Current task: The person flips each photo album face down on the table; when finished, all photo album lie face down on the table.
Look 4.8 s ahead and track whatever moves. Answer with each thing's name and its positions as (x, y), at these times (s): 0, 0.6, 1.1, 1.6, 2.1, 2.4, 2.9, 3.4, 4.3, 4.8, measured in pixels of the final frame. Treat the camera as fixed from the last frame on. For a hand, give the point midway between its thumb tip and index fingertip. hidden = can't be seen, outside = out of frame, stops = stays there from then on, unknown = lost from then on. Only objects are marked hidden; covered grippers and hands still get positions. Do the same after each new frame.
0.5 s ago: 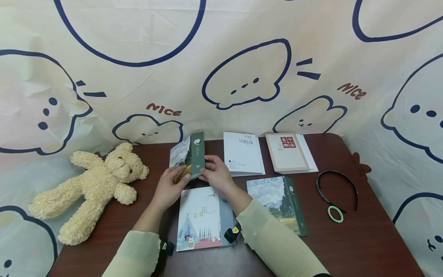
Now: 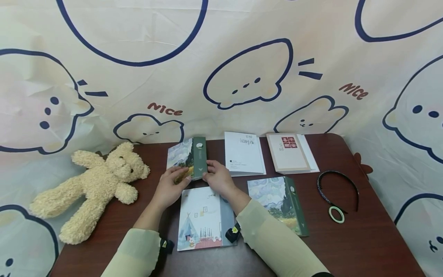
left hand: (184, 173) (183, 174) (185, 175) (188, 173) (198, 171) (205, 170) (213, 167) (220, 165) (226, 165) (225, 165)
right hand: (200, 167) (200, 172) (201, 173) (204, 173) (209, 170) (215, 168) (226, 164) (236, 162) (250, 160) (249, 161)

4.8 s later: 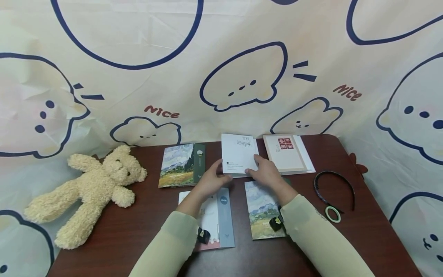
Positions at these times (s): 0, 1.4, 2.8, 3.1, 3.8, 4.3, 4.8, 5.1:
white photo album with small black text: (240, 155) (223, 156) (214, 155) (212, 154) (211, 154) (213, 153) (216, 153) (219, 154)
left hand: (222, 167) (208, 166) (200, 162) (201, 161) (205, 162) (208, 162) stops
right hand: (247, 162) (230, 164) (217, 167) (215, 167) (212, 166) (214, 160) (217, 155) (221, 155)

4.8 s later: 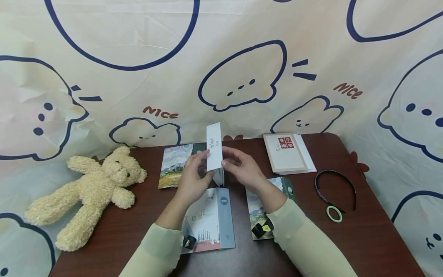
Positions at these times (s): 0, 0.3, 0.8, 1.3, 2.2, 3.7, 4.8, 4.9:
white photo album with small black text: (215, 153) (219, 154) (223, 154) (228, 154) (234, 156) (230, 159) stops
left hand: (207, 161) (209, 161) (214, 162) (220, 167) (226, 175) (219, 175) (230, 171) (233, 171)
right hand: (217, 156) (220, 156) (225, 156) (231, 157) (243, 159) (245, 163) (252, 165) (255, 165)

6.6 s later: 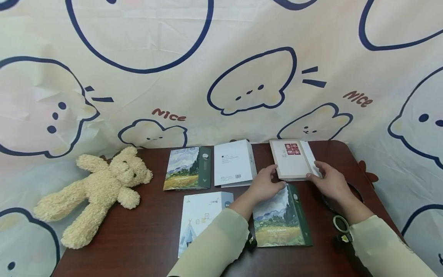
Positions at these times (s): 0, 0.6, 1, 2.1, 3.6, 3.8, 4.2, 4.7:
beige photo album with red characters: (294, 160) (294, 160) (293, 160) (291, 159) (280, 154) (277, 154) (270, 153) (262, 151)
left hand: (277, 174) (277, 171) (279, 173) (276, 171) (268, 160) (266, 159) (260, 158) (257, 156)
right hand: (307, 168) (307, 166) (304, 167) (299, 167) (283, 166) (281, 166) (273, 166) (265, 166)

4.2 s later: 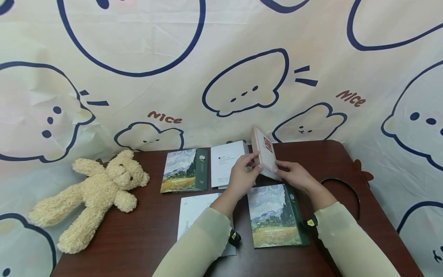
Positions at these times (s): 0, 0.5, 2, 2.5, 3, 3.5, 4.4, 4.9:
beige photo album with red characters: (266, 154) (258, 152) (264, 150) (267, 150) (271, 151) (276, 153) (281, 157) (281, 159)
left hand: (256, 158) (253, 156) (259, 160) (263, 165) (269, 170) (272, 175) (275, 177) (275, 178)
right hand: (270, 166) (261, 166) (266, 154) (271, 153) (278, 152) (285, 155) (297, 160) (300, 164)

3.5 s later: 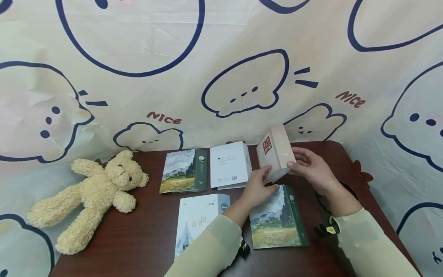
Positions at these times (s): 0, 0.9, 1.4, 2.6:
beige photo album with red characters: (276, 154) (281, 158) (281, 160) (279, 162)
right hand: (284, 156) (297, 161) (299, 165) (300, 170)

